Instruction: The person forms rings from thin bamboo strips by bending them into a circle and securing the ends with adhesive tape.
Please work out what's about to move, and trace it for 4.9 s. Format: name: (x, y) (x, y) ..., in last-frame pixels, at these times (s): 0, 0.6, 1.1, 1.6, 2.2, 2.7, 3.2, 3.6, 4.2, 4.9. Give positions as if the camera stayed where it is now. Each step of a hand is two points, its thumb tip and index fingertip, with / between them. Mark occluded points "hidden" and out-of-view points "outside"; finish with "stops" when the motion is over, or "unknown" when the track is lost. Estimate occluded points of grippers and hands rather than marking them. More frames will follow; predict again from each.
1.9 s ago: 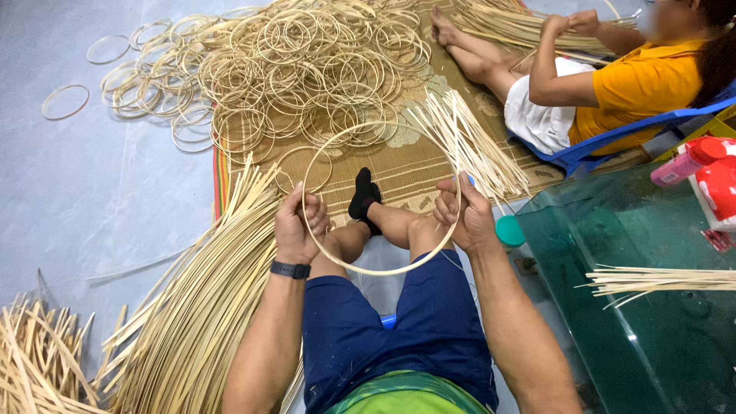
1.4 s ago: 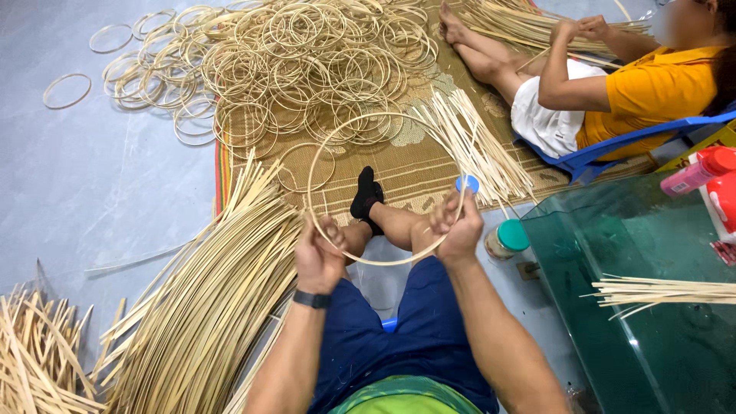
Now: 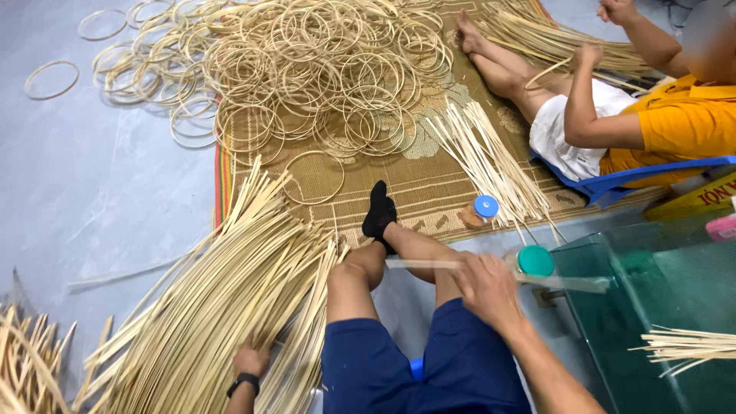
wide flat bamboo strip: hidden hidden (392, 309) (495, 324) (429, 387) (416, 363) (426, 339) (465, 235) (461, 233) (511, 292)
thin pale binding strip: (497, 274) (459, 290) (572, 263) (709, 330) (581, 280) (454, 385) (533, 321) (533, 272) (491, 285) (468, 293)
left hand: (274, 334)/(250, 321) (238, 317)/(235, 317) (307, 350)/(310, 348) (224, 359)/(229, 359) (280, 287)/(288, 298) (402, 304)/(404, 314) (417, 313)/(420, 320) (423, 275)/(433, 270) (425, 269)/(433, 264) (463, 312)/(473, 315)
right hand: (457, 271)/(463, 262) (474, 302)/(471, 295) (533, 259)/(529, 250) (686, 294)/(721, 289) (515, 275)/(516, 268) (472, 339)/(439, 339) (476, 311)/(486, 305) (551, 290)/(523, 285) (504, 299)/(507, 294) (457, 266)/(459, 270)

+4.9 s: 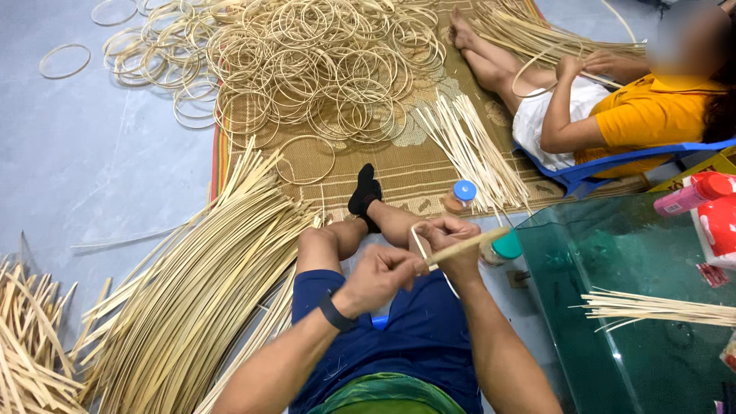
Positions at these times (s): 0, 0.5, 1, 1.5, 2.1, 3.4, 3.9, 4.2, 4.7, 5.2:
wide flat bamboo strip: (458, 247) (366, 242) (391, 248) (339, 229) (443, 287) (370, 227) (366, 229) (337, 314) (330, 310) (356, 284)
thin pale binding strip: (425, 253) (426, 251) (418, 242) (410, 248) (399, 256) (366, 266) (356, 246) (328, 328) (305, 244) (336, 276)
left hand: (414, 263)/(424, 268) (377, 266)/(380, 268) (370, 280)/(380, 285) (350, 265)/(359, 261) (406, 331)/(409, 336) (360, 267)/(364, 258) (315, 270)/(315, 266) (336, 279)/(337, 281) (340, 267)/(344, 272) (306, 243)/(304, 244)
right hand: (416, 228)/(419, 233) (381, 258)/(390, 247) (396, 252)/(393, 251) (370, 275)/(367, 258) (372, 267)/(372, 271) (367, 278)/(367, 273) (323, 274)/(317, 277) (333, 286)/(332, 279) (357, 266)/(360, 263) (411, 236)/(410, 240)

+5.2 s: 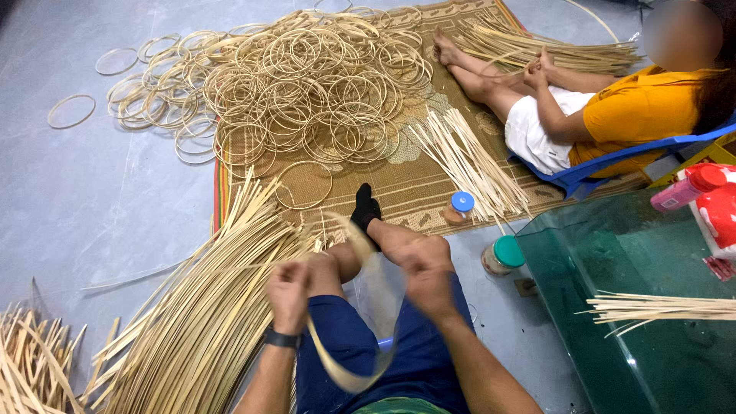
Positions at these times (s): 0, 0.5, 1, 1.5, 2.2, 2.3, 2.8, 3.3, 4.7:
wide flat bamboo strip: (354, 305) (391, 293) (412, 281) (432, 278) (367, 247) (355, 257) (404, 335) (403, 333) (383, 263)
thin pale binding strip: (333, 298) (370, 335) (385, 264) (376, 234) (371, 222) (370, 220) (385, 266) (391, 265) (396, 209)
left hand: (304, 266)/(302, 267) (354, 273)/(356, 266) (359, 272)/(352, 272) (375, 254)/(373, 264) (346, 248)/(346, 248) (328, 243)/(329, 240) (343, 246)/(354, 256) (350, 245)/(356, 270) (315, 222)/(321, 240)
right hand: (403, 252)/(403, 257) (357, 283)/(362, 298) (393, 248)/(385, 260) (386, 163)/(386, 193) (371, 212)/(378, 221) (371, 255)/(367, 274) (359, 289)/(379, 271) (361, 271)/(382, 264) (440, 198)/(422, 215)

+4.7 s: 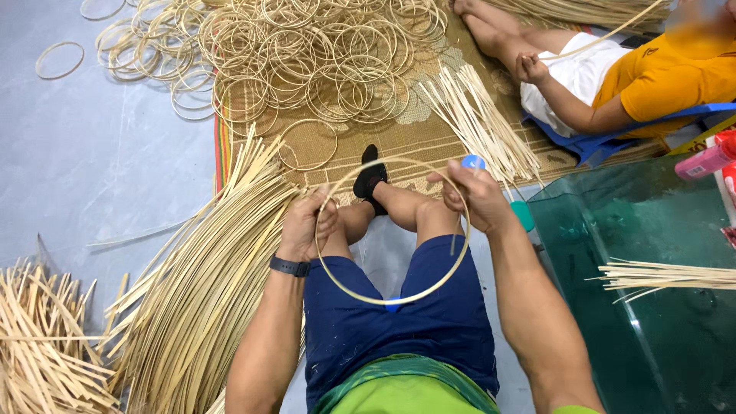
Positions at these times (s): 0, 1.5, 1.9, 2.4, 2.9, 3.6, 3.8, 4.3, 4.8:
wide flat bamboo strip: hidden hidden hidden (345, 275) (377, 272) (341, 259) (331, 299) (370, 294) (360, 267)
thin pale binding strip: hidden (453, 256) (452, 249) (505, 227) (526, 237) (556, 252) (550, 246) (530, 222) (419, 259)
left hand: (320, 186)/(328, 206) (250, 272)/(243, 271) (246, 256)/(245, 256) (325, 279)/(325, 282) (332, 271)/(337, 277) (105, 327)/(117, 314) (70, 343)/(78, 326) (252, 227)/(260, 243) (349, 228)/(355, 235)
right hand: (456, 164)/(435, 181) (450, 262)/(453, 265) (441, 250)/(442, 268) (465, 227)/(458, 230) (466, 235)/(460, 235) (517, 246)/(512, 247) (509, 242)/(510, 238) (465, 193)/(467, 172) (400, 244)/(378, 238)

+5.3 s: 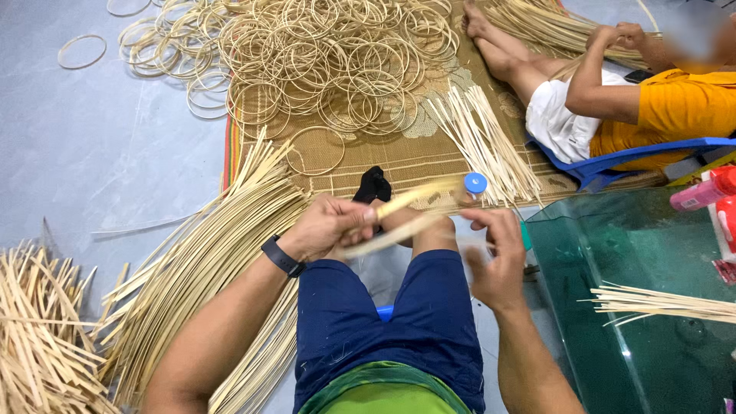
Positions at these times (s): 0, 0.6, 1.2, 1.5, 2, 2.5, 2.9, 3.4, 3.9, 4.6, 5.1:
wide flat bamboo strip: (403, 216) (429, 179) (438, 187) (446, 189) (423, 174) (427, 181) (452, 231) (412, 223) (465, 289) (457, 264) (399, 224)
thin pale binding strip: (441, 256) (453, 224) (444, 206) (443, 203) (439, 223) (432, 228) (423, 236) (418, 237) (425, 298) (450, 249) (365, 210)
left hand: (374, 226)/(373, 237) (393, 207)/(401, 211) (418, 234)/(421, 236) (415, 228)/(417, 236) (395, 211)/(403, 219) (399, 215)/(408, 220) (429, 255)/(426, 260) (403, 253)/(406, 246) (430, 317)/(436, 314) (415, 309)/(420, 315) (395, 276)/(400, 277)
right hand: (454, 249)/(463, 226) (459, 234)/(456, 227) (444, 206)/(439, 212) (442, 207)/(440, 215) (445, 234)/(445, 232) (445, 235)/(448, 236) (419, 221)/(425, 222) (421, 258)/(418, 255) (399, 250)/(399, 265) (410, 259)/(406, 263) (403, 276)/(400, 272)

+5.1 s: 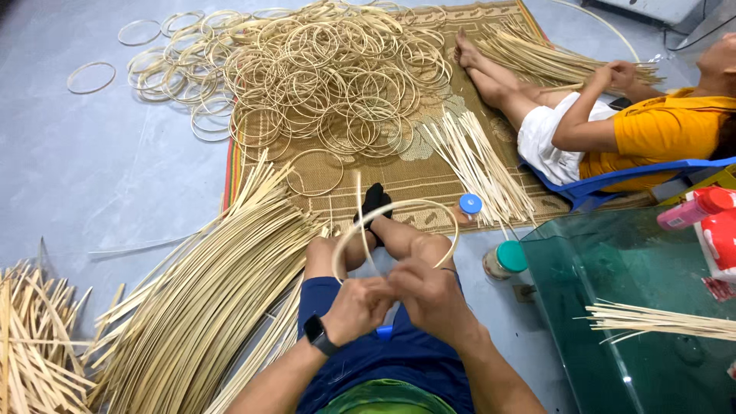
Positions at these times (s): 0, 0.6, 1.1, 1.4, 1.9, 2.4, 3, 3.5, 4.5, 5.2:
wide flat bamboo strip: (396, 244) (391, 256) (447, 286) (463, 271) (353, 317) (355, 327) (389, 257) (399, 270) (436, 254) (426, 275)
thin pale binding strip: (362, 230) (362, 277) (429, 267) (411, 272) (385, 279) (373, 271) (379, 264) (381, 251) hidden (429, 262)
left hand: (393, 295)/(397, 296) (383, 294)/(392, 290) (395, 272)/(399, 263) (375, 270)/(382, 280) (378, 276)/(382, 281) (385, 282)/(387, 290) (365, 258)/(366, 252) (378, 266)/(382, 255) (411, 276)/(409, 278) (393, 264)/(397, 261)
right hand: (400, 294)/(397, 290) (392, 277)/(387, 279) (403, 272)/(393, 271) (387, 280)/(382, 276) (388, 288)/(387, 288) (401, 284)/(400, 280) (420, 268)/(407, 280) (390, 269)/(388, 283) (428, 234)/(424, 250) (429, 276)/(437, 297)

